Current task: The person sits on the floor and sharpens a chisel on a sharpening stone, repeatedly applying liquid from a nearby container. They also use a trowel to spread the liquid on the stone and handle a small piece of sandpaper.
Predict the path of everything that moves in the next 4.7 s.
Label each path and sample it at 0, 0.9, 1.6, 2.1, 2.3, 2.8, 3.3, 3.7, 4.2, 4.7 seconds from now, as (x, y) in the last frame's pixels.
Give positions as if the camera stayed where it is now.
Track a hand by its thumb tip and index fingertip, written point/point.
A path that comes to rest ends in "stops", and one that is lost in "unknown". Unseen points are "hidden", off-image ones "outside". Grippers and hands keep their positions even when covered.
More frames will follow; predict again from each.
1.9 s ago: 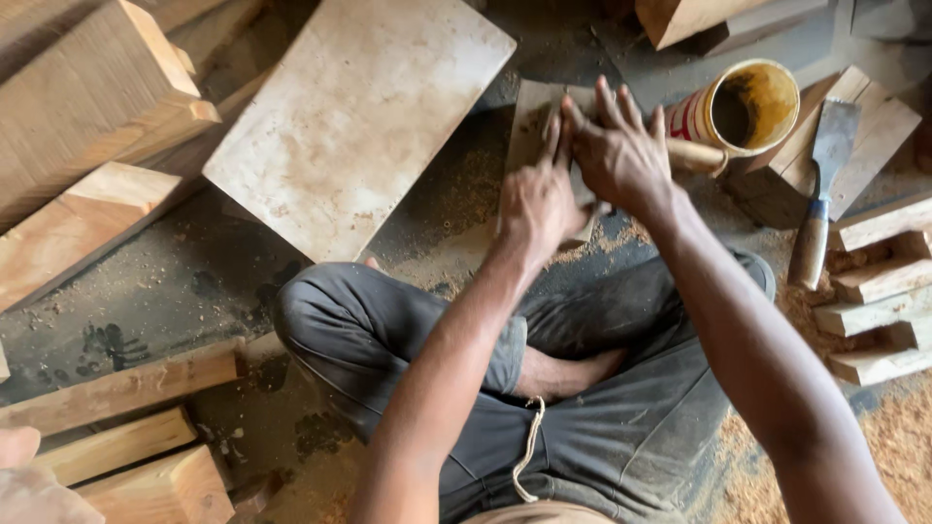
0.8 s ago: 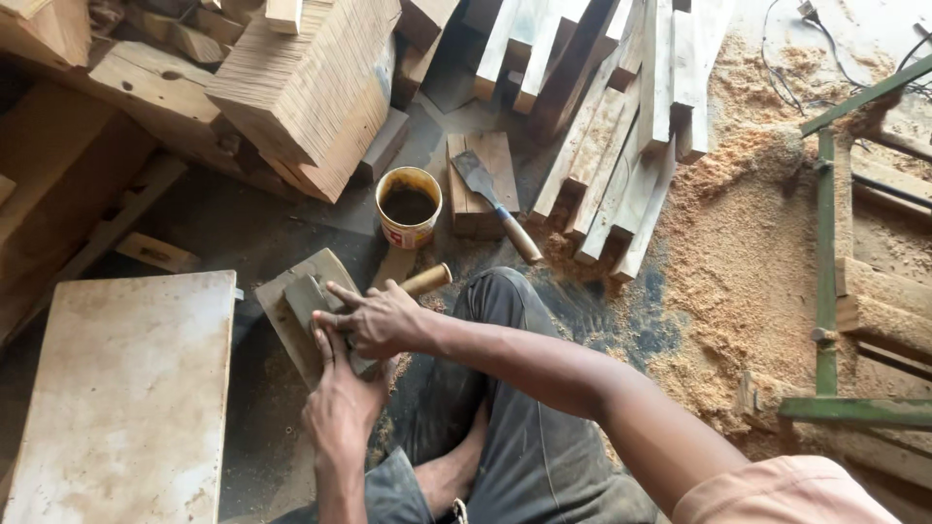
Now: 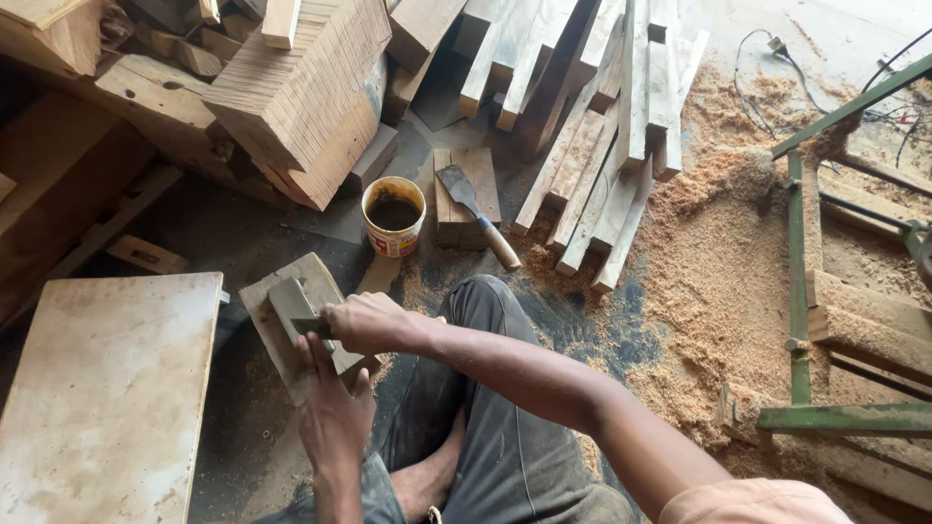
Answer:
wooden-handled chisel: (367, 326) (370, 318) (343, 309) (348, 308) (349, 308) (350, 317) (364, 315) (370, 315) (355, 279) (375, 300)
left hand: (363, 370)/(303, 335) (364, 361)/(306, 334) (372, 362)/(323, 327) (371, 362)/(325, 330) (372, 361)/(325, 329) (392, 369)/(330, 336) (370, 370)/(315, 361) (355, 368)/(310, 343) (322, 340)/(279, 305) (366, 364)/(301, 333)
right hand: (339, 328)/(332, 323) (326, 331)/(317, 315) (307, 310)/(310, 307) (309, 308)/(312, 308) (310, 310)/(310, 308) (308, 329)/(298, 313) (324, 342)/(298, 317) (332, 339)/(303, 316) (317, 306)/(305, 287) (338, 328)/(309, 309)

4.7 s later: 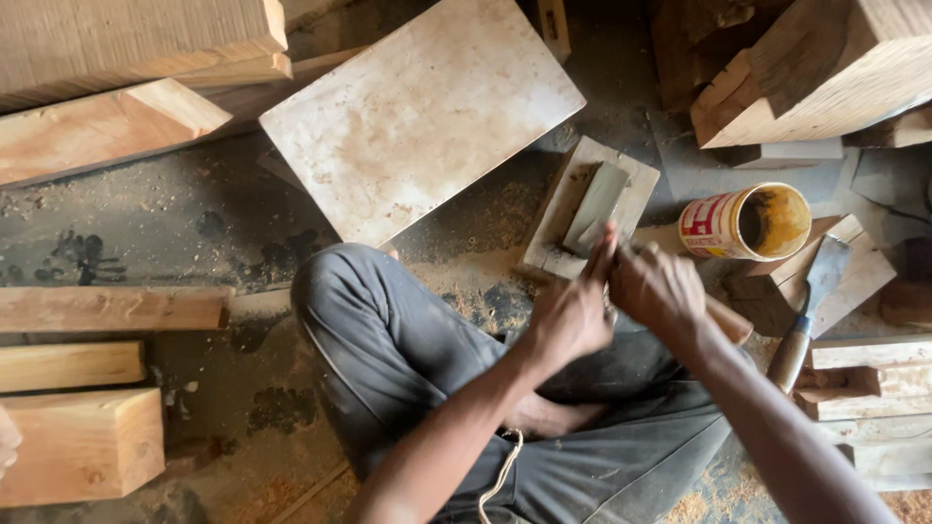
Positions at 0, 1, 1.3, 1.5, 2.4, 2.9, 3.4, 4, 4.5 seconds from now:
wooden-handled chisel: (673, 290) (700, 274) (711, 260) (705, 246) (688, 284) (666, 315) (672, 293) (676, 280) (675, 254)
left hand: (597, 312)/(596, 235) (622, 296)/(618, 217) (621, 278)/(630, 209) (624, 270)/(630, 205) (637, 320)/(624, 294) (610, 342)/(614, 255) (605, 321)/(612, 244) (608, 302)/(623, 227) (612, 272)/(600, 255)
right hand: (615, 265)/(616, 224) (625, 252)/(634, 247) (646, 231)/(653, 199) (649, 225)/(659, 193) (637, 265)/(644, 226) (609, 291)/(627, 250) (618, 264)/(631, 243) (618, 253)/(642, 220) (637, 227)/(647, 218)

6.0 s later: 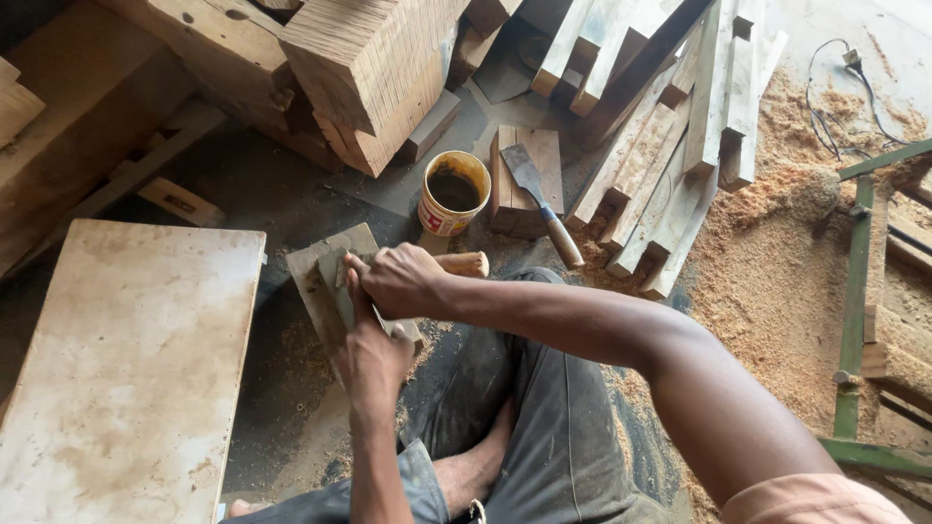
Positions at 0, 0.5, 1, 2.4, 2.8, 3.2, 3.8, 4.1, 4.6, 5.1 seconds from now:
wooden-handled chisel: (414, 268) (418, 272) (439, 315) (424, 293) (435, 323) (411, 301) (416, 280) stops
left hand: (395, 320)/(343, 265) (397, 332)/(345, 280) (429, 375)/(363, 322) (408, 348)/(350, 304) (423, 384)/(363, 338) (401, 360)/(352, 310) (396, 335)/(346, 303) (406, 334)/(346, 289) (409, 334)/(345, 286) (414, 338)/(344, 286)
right hand: (369, 287)/(349, 249) (372, 287)/(352, 254) (395, 338)/(378, 303) (370, 309)/(361, 276) (388, 352)/(364, 316) (375, 303)/(390, 305) (352, 289)/(380, 296) (359, 293)/(381, 268) (374, 320)/(355, 286) (376, 324)/(352, 285)

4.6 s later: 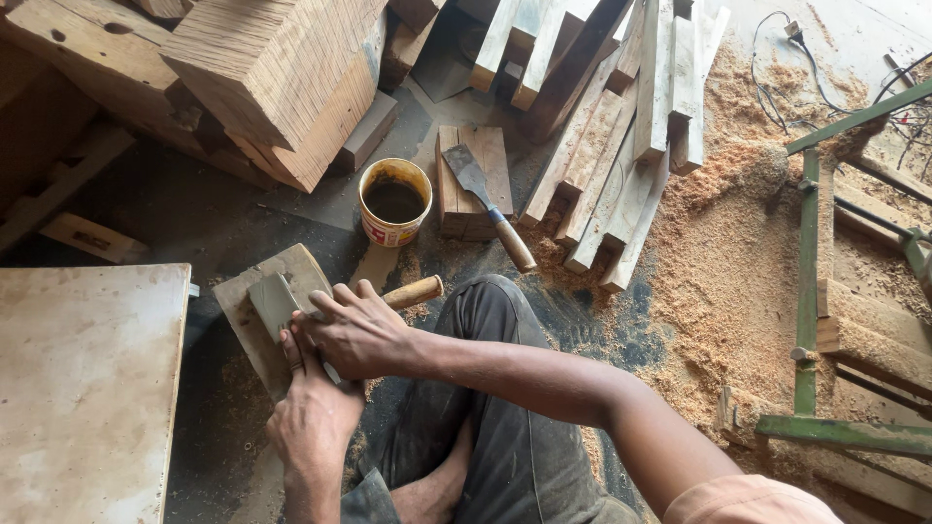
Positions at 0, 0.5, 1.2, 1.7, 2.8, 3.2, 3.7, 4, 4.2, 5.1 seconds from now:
wooden-handled chisel: (371, 306) (371, 304) (360, 288) (354, 277) (341, 247) (342, 269) (368, 318) (376, 335) (375, 326) (358, 295)
left hand: (365, 365)/(289, 319) (371, 368)/(288, 320) (373, 359)/(278, 304) (356, 340)/(268, 290) (330, 314)/(253, 258) (341, 331)/(259, 284) (368, 383)/(282, 341) (379, 402)/(293, 355) (373, 394)/(292, 344) (361, 359)/(272, 316)
right hand: (326, 352)/(301, 317) (329, 355)/(299, 316) (318, 332)/(291, 301) (306, 315)/(287, 295) (288, 276)/(268, 258) (293, 303)/(267, 275) (319, 366)/(293, 332) (335, 384)/(300, 348) (331, 371)/(298, 338) (313, 337)/(281, 305)

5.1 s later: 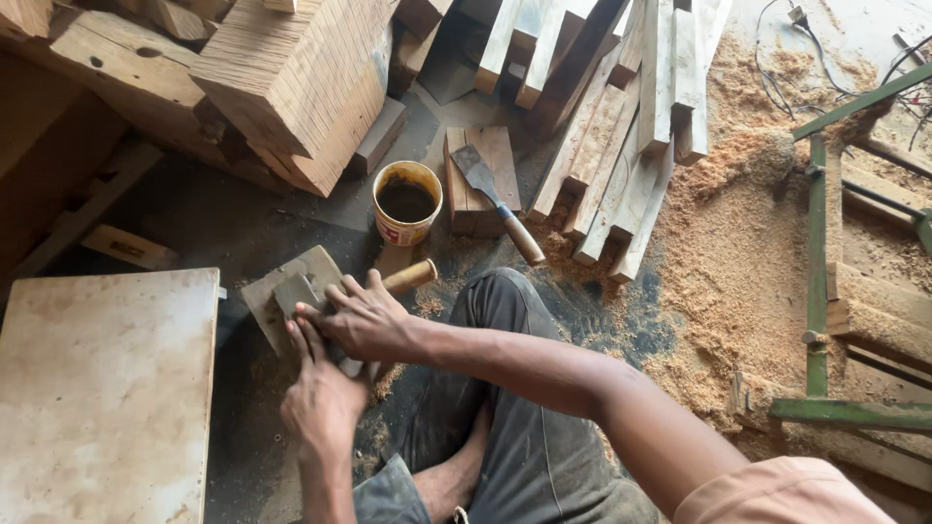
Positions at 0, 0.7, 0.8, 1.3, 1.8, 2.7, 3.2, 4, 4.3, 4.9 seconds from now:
wooden-handled chisel: (370, 293) (350, 267) (342, 259) (382, 310) (364, 277) (379, 305) (359, 265) (379, 311) (362, 279) (358, 274)
left hand: (376, 352)/(290, 315) (349, 330)/(262, 291) (344, 323)/(260, 277) (388, 376)/(303, 336) (358, 336)/(285, 296) (370, 360)/(303, 321) (342, 327)/(282, 282) (364, 369)/(304, 328) (344, 336)/(285, 294) (346, 333)/(277, 290)
right hand: (329, 333)/(297, 304) (307, 304)/(279, 280) (299, 294)/(267, 270) (343, 360)/(309, 326) (322, 314)/(294, 286) (334, 345)/(306, 315) (317, 299)/(287, 274) (334, 346)/(307, 320) (318, 314)/(289, 288) (311, 307)/(284, 279)

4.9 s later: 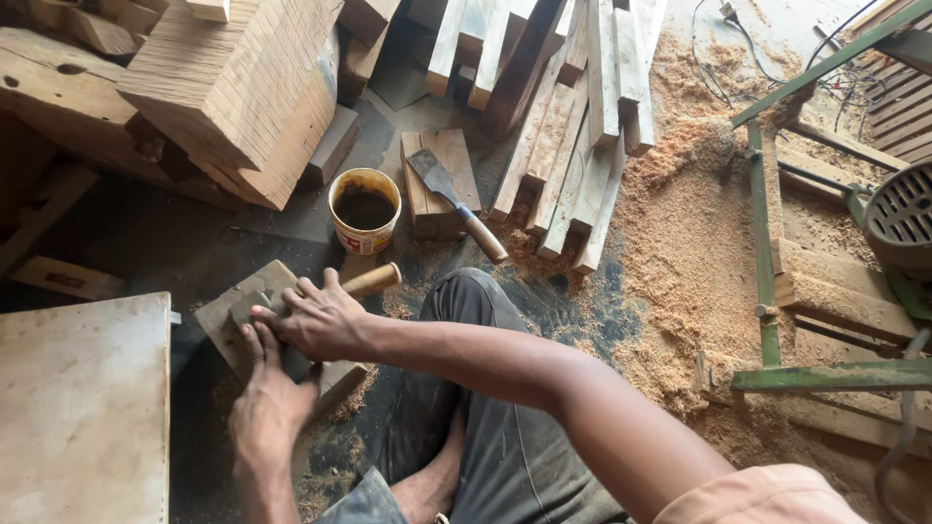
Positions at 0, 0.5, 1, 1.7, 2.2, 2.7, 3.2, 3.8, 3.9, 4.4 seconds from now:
wooden-handled chisel: (332, 295) (348, 312) (322, 284) (320, 272) (361, 332) (334, 293) (365, 338) (330, 284) (330, 281) (369, 333)
left hand: (323, 359)/(246, 320) (348, 375)/(263, 337) (334, 355)/(245, 316) (321, 338)/(234, 312) (363, 401)/(280, 355) (327, 360)/(249, 312) (367, 406)/(283, 367) (320, 347)/(244, 305) (325, 348)/(249, 304) (369, 401)/(289, 359)
right hand: (284, 334)/(252, 307) (308, 357)/(272, 331) (278, 324)/(248, 302) (274, 310)/(243, 284) (327, 382)/(293, 358) (290, 328)/(256, 303) (322, 388)/(288, 355) (289, 320)/(253, 293) (287, 322)/(254, 294) (326, 378)/(293, 348)

